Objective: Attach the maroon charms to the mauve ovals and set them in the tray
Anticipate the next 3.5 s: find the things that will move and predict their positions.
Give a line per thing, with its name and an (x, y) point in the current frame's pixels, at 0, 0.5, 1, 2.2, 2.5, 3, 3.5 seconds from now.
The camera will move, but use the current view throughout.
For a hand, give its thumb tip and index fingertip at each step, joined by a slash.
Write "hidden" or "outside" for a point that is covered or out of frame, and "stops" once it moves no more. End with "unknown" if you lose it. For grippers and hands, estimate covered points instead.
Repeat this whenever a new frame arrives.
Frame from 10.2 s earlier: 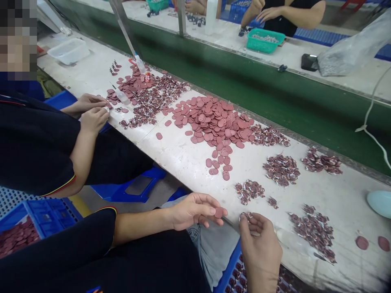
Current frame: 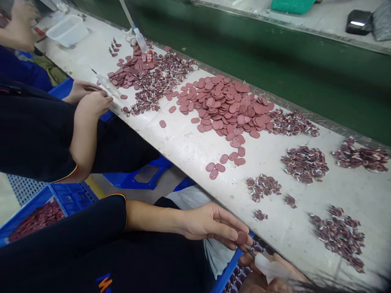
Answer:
mauve oval: (241, 238) (241, 234) (232, 218) (237, 233) (239, 233) (252, 289) outside
maroon charm: (260, 215) (260, 215) (260, 216) (243, 232) (244, 232) (256, 289) outside
left hand: (239, 239)/(249, 234) (237, 234)/(248, 231) (230, 219)/(238, 215) (233, 237)/(232, 227) (236, 232)/(233, 232) (235, 233)/(236, 223) (210, 175)/(212, 174)

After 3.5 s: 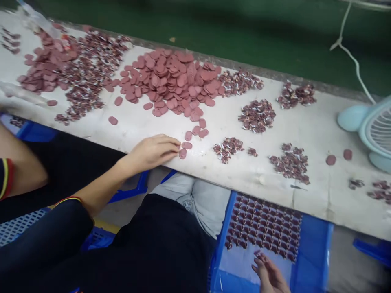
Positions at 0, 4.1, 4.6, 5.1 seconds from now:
translucent glue bottle: (271, 181) (279, 184) (264, 182) (264, 182)
mauve oval: (183, 153) (205, 186) (193, 176) (206, 188)
maroon charm: hidden hidden (229, 168) (221, 194)
left hand: (177, 156)/(181, 155) (202, 189)/(209, 181) (190, 179)/(198, 172) (201, 192)/(210, 183)
right hand: (255, 262)/(259, 260) (283, 191)/(268, 177) (218, 163)/(227, 164) (217, 201)/(227, 193)

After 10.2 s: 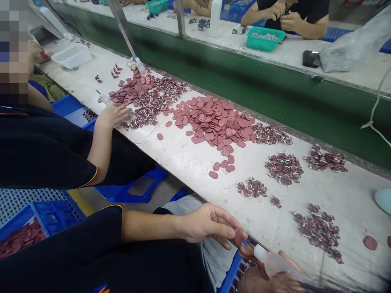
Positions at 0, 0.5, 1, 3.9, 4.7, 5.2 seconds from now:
translucent glue bottle: hidden hidden (304, 249) (294, 238) stops
mauve oval: (239, 237) (238, 235) (235, 227) (238, 235) outside outside
maroon charm: hidden hidden hidden (243, 235) outside outside
left hand: (236, 235)/(241, 231) (237, 235)/(241, 231) (233, 230)/(235, 223) (234, 249)/(235, 238) (210, 189)/(215, 186) (214, 183)/(215, 180)

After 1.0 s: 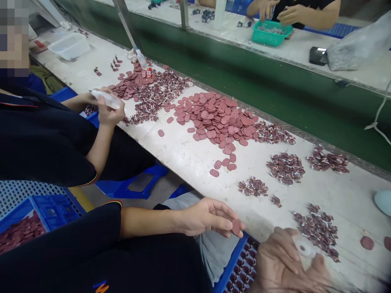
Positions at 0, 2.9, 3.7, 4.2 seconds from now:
translucent glue bottle: (304, 248) (294, 237) stops
mauve oval: (236, 226) (240, 234) outside outside
maroon charm: hidden (245, 234) outside outside
left hand: (234, 229)/(236, 222) (236, 248)/(236, 237) (211, 187)/(216, 184) (215, 181)/(216, 179)

